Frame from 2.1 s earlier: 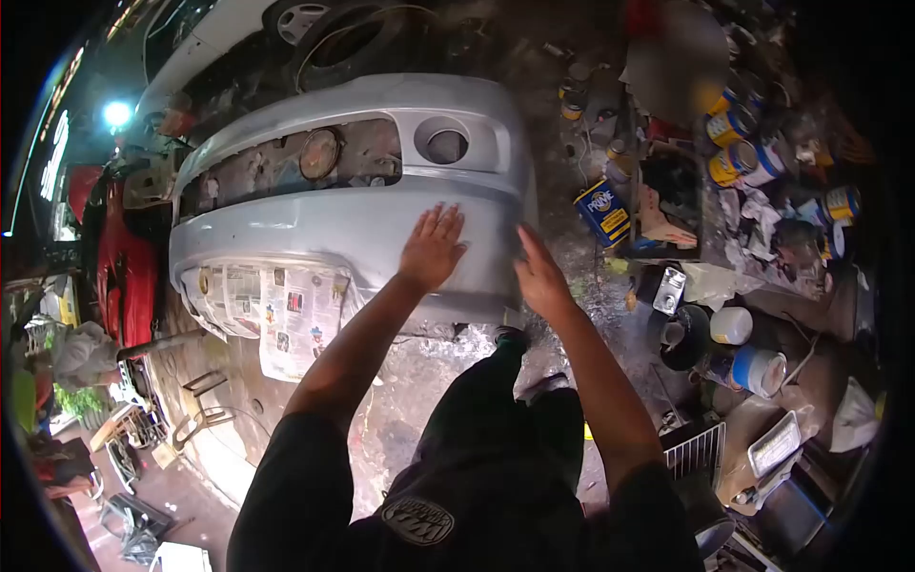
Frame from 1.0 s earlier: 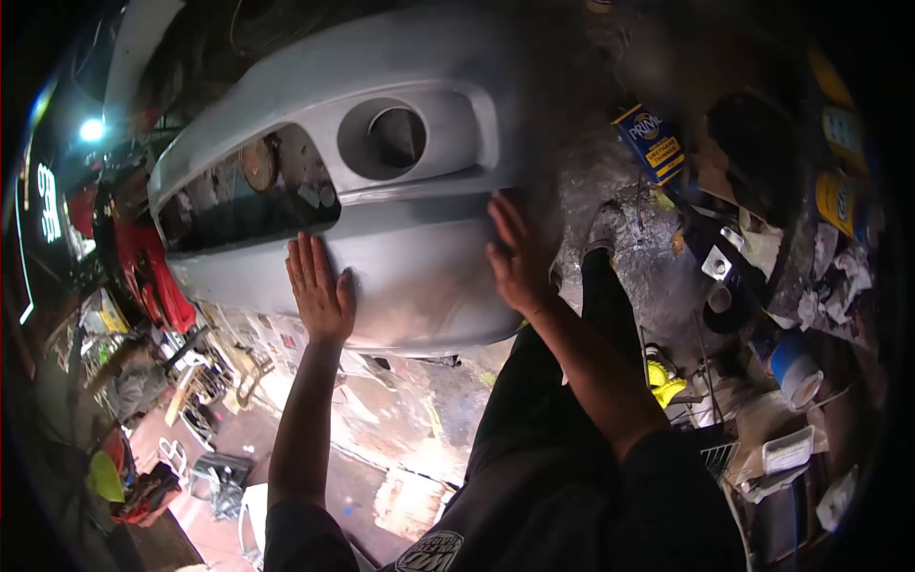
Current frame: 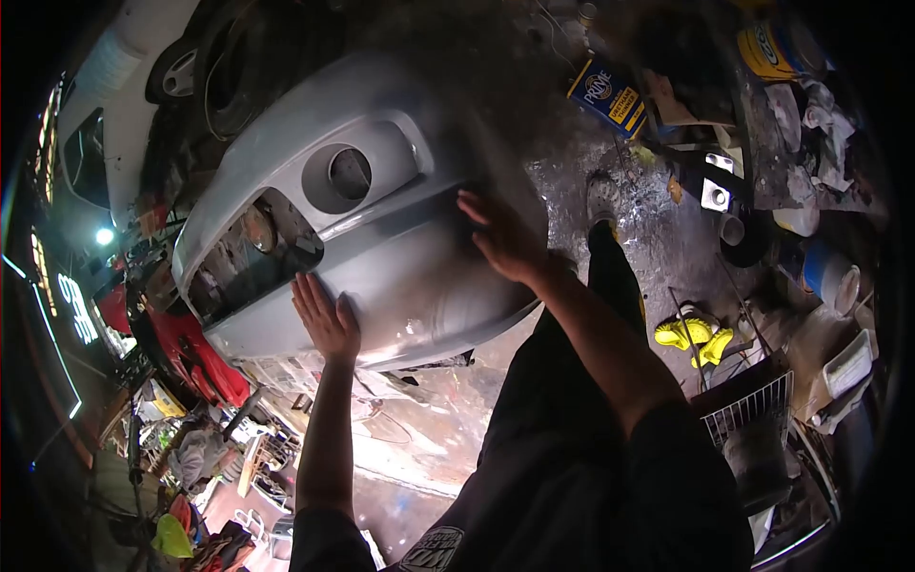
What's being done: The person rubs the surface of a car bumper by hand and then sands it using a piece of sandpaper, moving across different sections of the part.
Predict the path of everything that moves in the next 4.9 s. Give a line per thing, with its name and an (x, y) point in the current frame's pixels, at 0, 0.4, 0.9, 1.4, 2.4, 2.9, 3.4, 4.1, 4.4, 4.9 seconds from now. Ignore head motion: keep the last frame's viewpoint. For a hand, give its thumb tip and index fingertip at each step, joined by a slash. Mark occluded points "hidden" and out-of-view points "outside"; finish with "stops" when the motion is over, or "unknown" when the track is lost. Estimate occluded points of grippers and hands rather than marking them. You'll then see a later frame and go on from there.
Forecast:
dark folded piece of sandpaper: (472, 207) (479, 205) (489, 231) (499, 258) hidden hidden hidden hidden (519, 183) (527, 191)
right hand: (477, 235)/(462, 201) (473, 225)/(476, 192) (414, 266)/(420, 229) (494, 263)/(504, 235) (474, 176)/(479, 143) (466, 133)/(469, 115) (485, 147)/(488, 132) (442, 93)/(448, 80) (520, 178)/(519, 175) (528, 181)/(523, 179)

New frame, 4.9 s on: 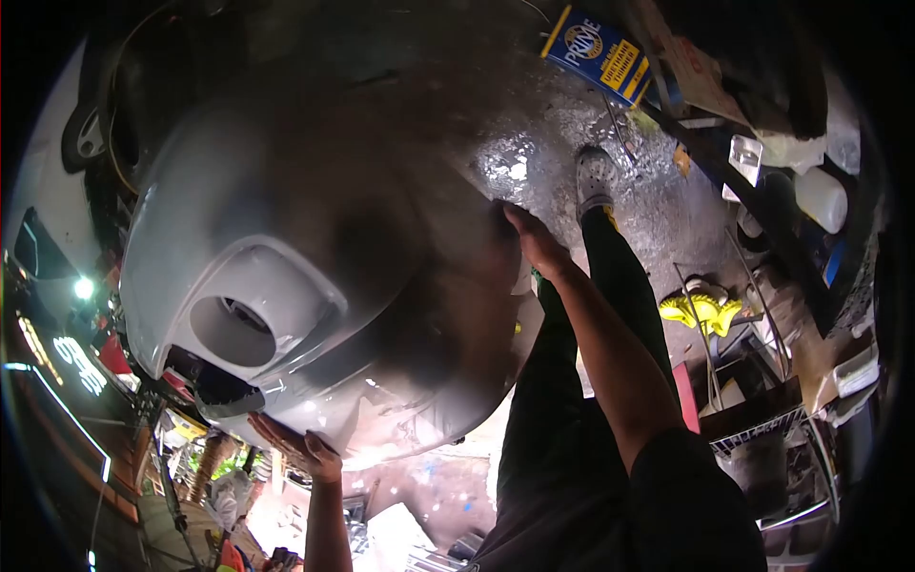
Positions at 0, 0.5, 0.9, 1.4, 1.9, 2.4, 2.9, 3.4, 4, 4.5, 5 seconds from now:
dark folded piece of sandpaper: (503, 219) hidden hidden hidden (411, 259) (406, 249) hidden hidden (351, 323) (304, 395) (589, 374)
right hand: (503, 208)/(496, 198) (324, 301)/(319, 223) (221, 254)/(211, 168) (336, 312)/(357, 232) (405, 279)/(407, 222) (396, 275)/(403, 218) (397, 247)/(407, 190) (378, 214)/(386, 168) (324, 339)/(352, 270) (277, 427)/(275, 385) (573, 397)/(582, 362)

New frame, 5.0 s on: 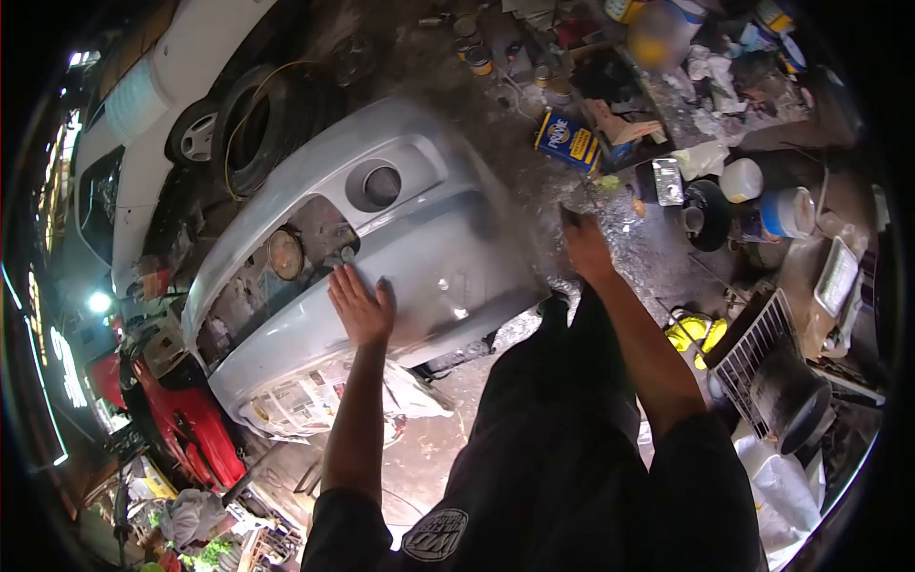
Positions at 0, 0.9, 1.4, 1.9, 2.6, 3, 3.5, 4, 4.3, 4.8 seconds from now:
dark folded piece of sandpaper: (569, 219) (766, 362) (812, 417) (669, 201) (454, 277) (424, 274) (456, 214) (461, 187) (475, 188) (473, 185)
left hand: (380, 284)/(345, 265) (558, 335)/(548, 317) (581, 332)/(564, 321) (631, 222)/(618, 216) (424, 271)/(443, 258) (411, 276)/(419, 261) (448, 211)/(450, 210) (460, 181)/(460, 197) (475, 179)/(474, 197) (480, 180)/(472, 193)
right hand: (564, 229)/(565, 222) (787, 387)/(789, 385) (817, 417)/(819, 411) (685, 212)/(674, 196) (477, 209)/(464, 193) (377, 166)/(367, 162) (288, 151)/(284, 164) (376, 322)/(366, 345) (399, 320)/(380, 354) (401, 318)/(383, 353)

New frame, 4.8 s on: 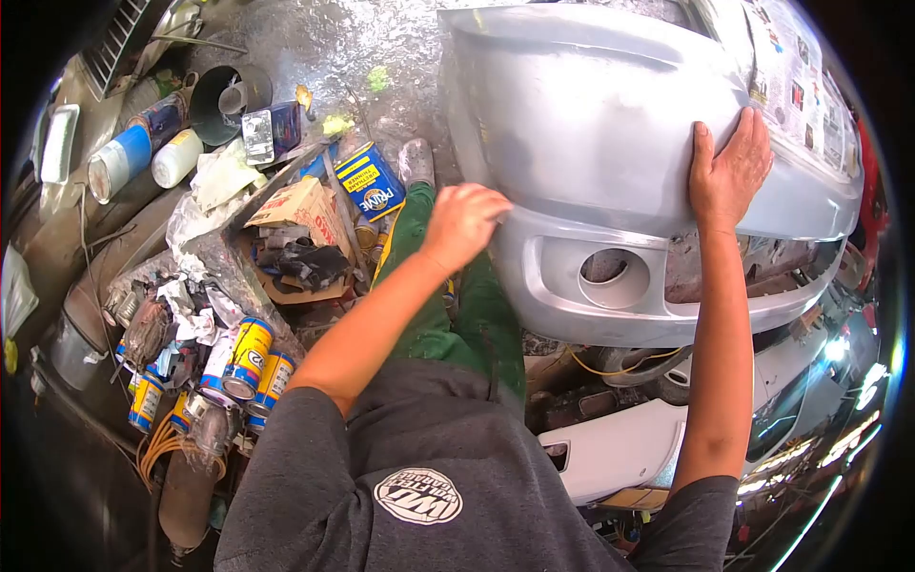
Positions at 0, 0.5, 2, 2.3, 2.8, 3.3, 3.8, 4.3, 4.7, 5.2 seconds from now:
dark folded piece of sandpaper: (500, 216) (497, 209) (519, 232) hidden hidden hidden hidden hidden hidden hidden
left hand: (488, 218)/(505, 206) (493, 210)/(500, 199) (507, 238)/(519, 216) (504, 237)/(512, 211) (559, 259)/(567, 232) (526, 228)/(528, 214) (500, 223)/(502, 201) (487, 222)/(488, 202) (499, 227)/(498, 204) (492, 220)/(493, 199)

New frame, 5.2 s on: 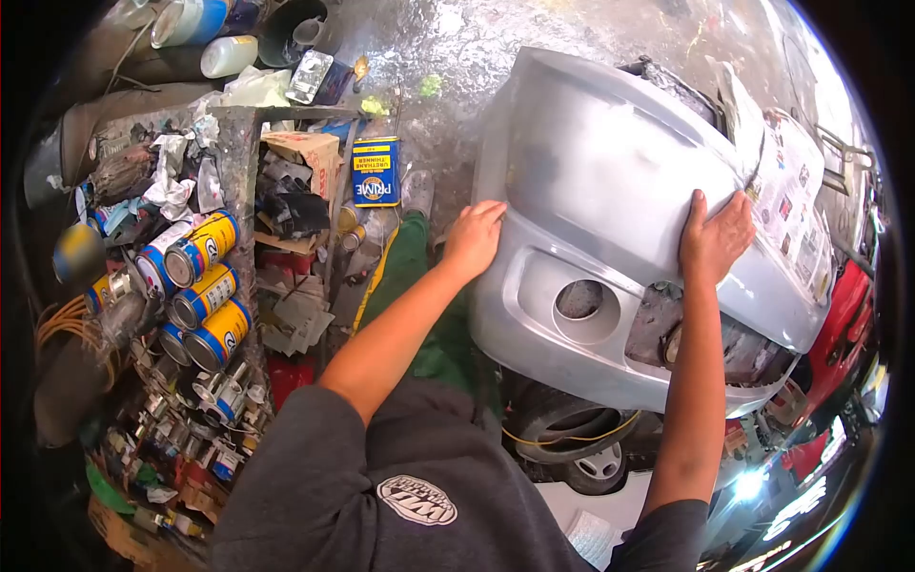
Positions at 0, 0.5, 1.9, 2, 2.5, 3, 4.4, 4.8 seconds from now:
dark folded piece of sandpaper: hidden (487, 186) (498, 181) (499, 181) (502, 183) (483, 189) (499, 149) (489, 181)
left hand: (496, 223)/(504, 206) (495, 191)/(487, 178) (504, 200)/(493, 166) (502, 199)/(493, 165) (506, 202)/(498, 167) (501, 203)/(478, 174) (513, 151)/(482, 141) (506, 185)/(476, 168)

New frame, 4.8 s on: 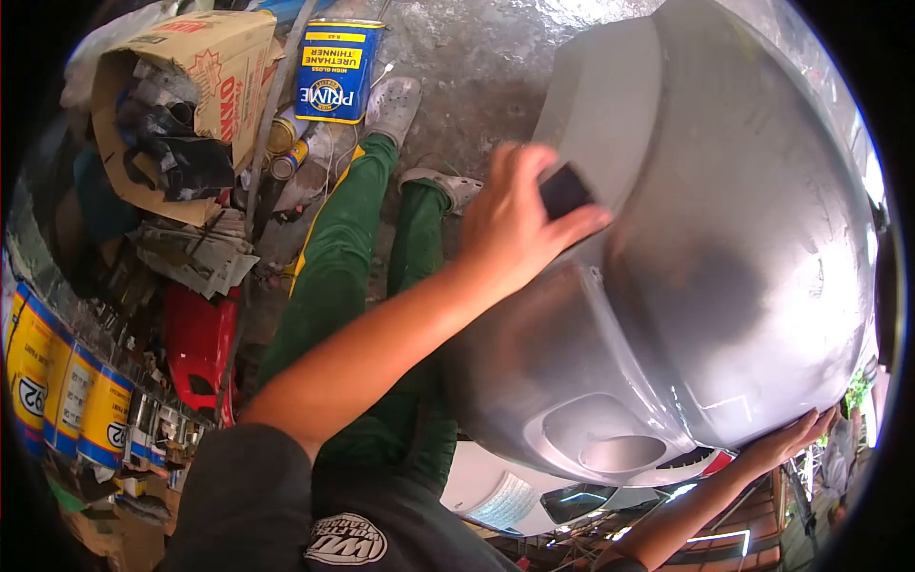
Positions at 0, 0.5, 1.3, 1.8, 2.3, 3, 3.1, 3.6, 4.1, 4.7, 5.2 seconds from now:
dark folded piece of sandpaper: (566, 194) (573, 206) (477, 268) (472, 271) (557, 103) (466, 279) (493, 309) (510, 403) (508, 435) (478, 415) (527, 412)
left hand: (598, 219)/(547, 153) (601, 241)/(558, 149) (503, 295)/(468, 216) (500, 298)/(458, 229) (590, 100)/(529, 75) (447, 285)/(457, 259) (470, 319)/(470, 287) (512, 434)/(510, 405) (518, 444)/(514, 417) (492, 433)/(479, 382) (535, 439)/(531, 372)
right hand: (820, 411)/(833, 400) (818, 412)/(832, 403) (806, 416)/(831, 406) (817, 411)/(830, 402) (817, 408)/(831, 404) (813, 400)/(831, 403) (813, 400)/(832, 404) (814, 402)/(835, 403) (816, 398)/(837, 400) stops

